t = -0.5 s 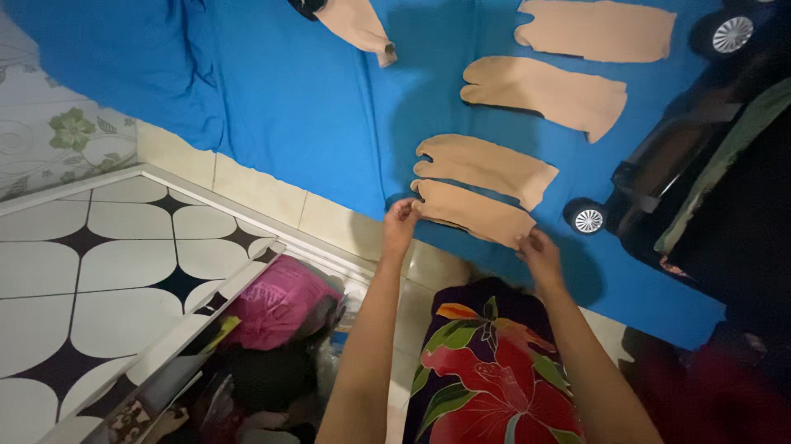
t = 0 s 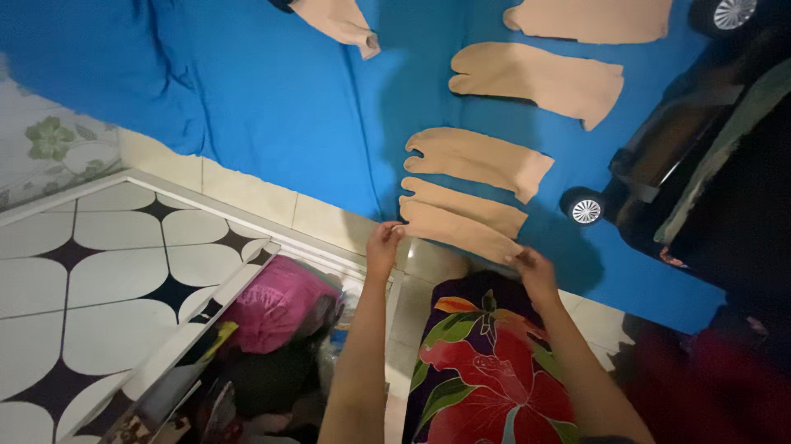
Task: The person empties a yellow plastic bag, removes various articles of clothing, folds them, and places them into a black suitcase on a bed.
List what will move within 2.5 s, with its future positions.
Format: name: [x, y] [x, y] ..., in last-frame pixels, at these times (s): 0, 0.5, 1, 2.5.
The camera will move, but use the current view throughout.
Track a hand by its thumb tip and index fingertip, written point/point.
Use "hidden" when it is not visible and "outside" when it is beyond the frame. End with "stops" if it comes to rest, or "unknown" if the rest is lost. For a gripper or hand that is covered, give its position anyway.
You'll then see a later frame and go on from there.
beige split-toe sock: [459, 232] [466, 224] [452, 253] [466, 214]
left hand: [400, 228]/[399, 225] [414, 219]/[407, 213] [399, 245]/[397, 238] [407, 199]/[401, 187]
right hand: [507, 257]/[512, 257] [518, 239]/[522, 237] [508, 274]/[509, 269] [512, 227]/[524, 224]

